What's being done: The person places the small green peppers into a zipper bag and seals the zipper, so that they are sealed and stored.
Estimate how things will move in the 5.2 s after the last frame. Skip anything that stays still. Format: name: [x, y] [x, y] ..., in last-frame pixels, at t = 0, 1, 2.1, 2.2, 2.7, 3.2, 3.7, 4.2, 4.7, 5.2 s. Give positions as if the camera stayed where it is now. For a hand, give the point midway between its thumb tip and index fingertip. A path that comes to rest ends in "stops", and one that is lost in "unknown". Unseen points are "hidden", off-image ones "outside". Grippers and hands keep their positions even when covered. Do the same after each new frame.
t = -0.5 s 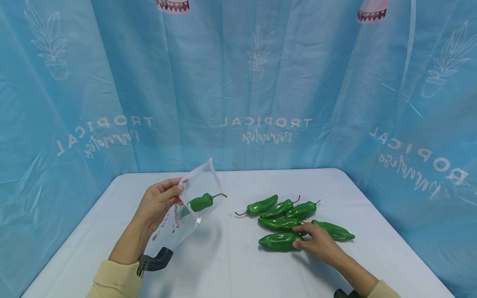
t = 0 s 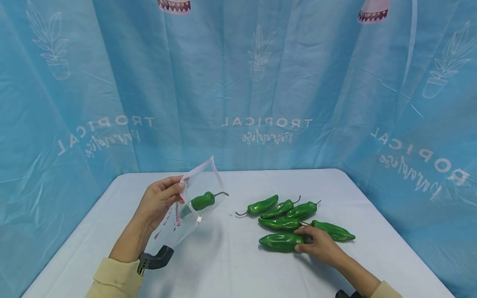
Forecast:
green pepper: [200, 203] [200, 203] [200, 203] [200, 203] [201, 204] [202, 205] [203, 205] [205, 206] [206, 208] [208, 211]
green pepper: [282, 243] [280, 237] [265, 207] [262, 206] [247, 196] [232, 190] [225, 189] [217, 189] [211, 191] [206, 197]
right hand: [288, 239] [287, 232] [274, 205] [272, 203] [258, 194] [242, 188] [234, 186] [226, 185] [219, 186] [213, 189]

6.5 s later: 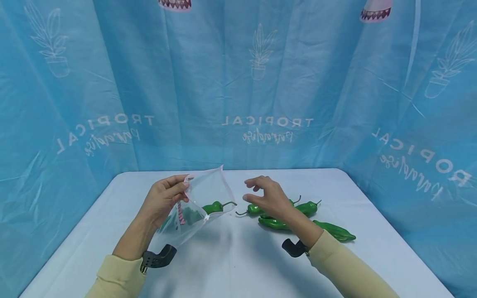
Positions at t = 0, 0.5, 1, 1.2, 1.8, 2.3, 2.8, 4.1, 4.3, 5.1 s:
green pepper: [277, 223] [277, 223] [277, 223] [277, 223] [277, 223] [282, 225] [282, 230] [281, 226] [280, 222] [267, 217]
right hand: [239, 191] [259, 196] [271, 204] [275, 207] [281, 214] [282, 220] [282, 225] [282, 225] [281, 221] [270, 214]

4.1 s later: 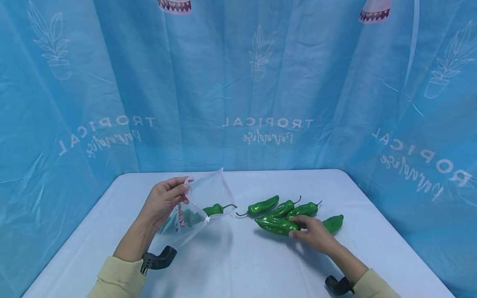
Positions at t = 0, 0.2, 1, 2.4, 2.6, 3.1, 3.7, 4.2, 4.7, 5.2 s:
green pepper: [279, 226] [277, 222] [264, 214] [233, 197] [228, 197] [220, 197] [212, 201] [207, 205] [201, 219] [201, 219]
right hand: [282, 226] [281, 222] [270, 215] [240, 196] [236, 195] [226, 194] [216, 195] [209, 197] [218, 195] [239, 198]

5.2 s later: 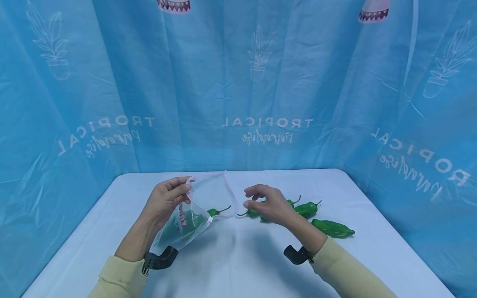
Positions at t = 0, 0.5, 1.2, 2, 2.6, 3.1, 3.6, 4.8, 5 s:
green pepper: [333, 228] [333, 228] [333, 228] [333, 228] [331, 229] [332, 230] [333, 230] [320, 217] [317, 214]
right hand: [239, 198] [267, 204] [300, 209] [323, 216] [331, 223] [332, 228] [333, 230] [321, 220] [318, 217]

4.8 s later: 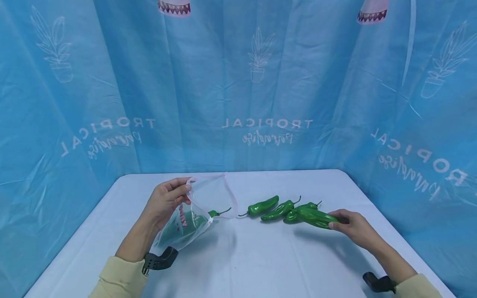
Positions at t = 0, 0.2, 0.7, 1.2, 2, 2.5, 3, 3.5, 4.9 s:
green pepper: [317, 218] [315, 215] [296, 209] [276, 202] [248, 199] [233, 200] [225, 202] [218, 204] [210, 211]
right hand: [320, 219] [317, 217] [300, 210] [281, 204] [253, 199] [239, 199] [230, 200] [222, 204] [238, 194]

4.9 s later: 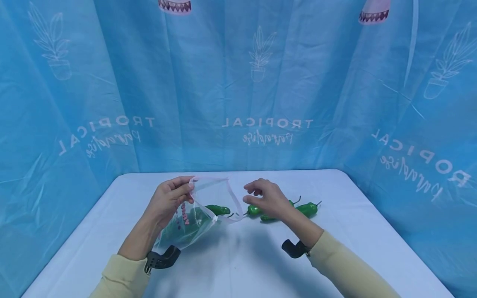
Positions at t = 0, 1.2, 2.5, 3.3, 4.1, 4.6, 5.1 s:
green pepper: [307, 210] [307, 210] [302, 215] [309, 219] [309, 222] [309, 219] [304, 216]
right hand: [239, 194] [290, 196] [301, 209] [308, 218] [308, 220] [307, 215] [299, 212]

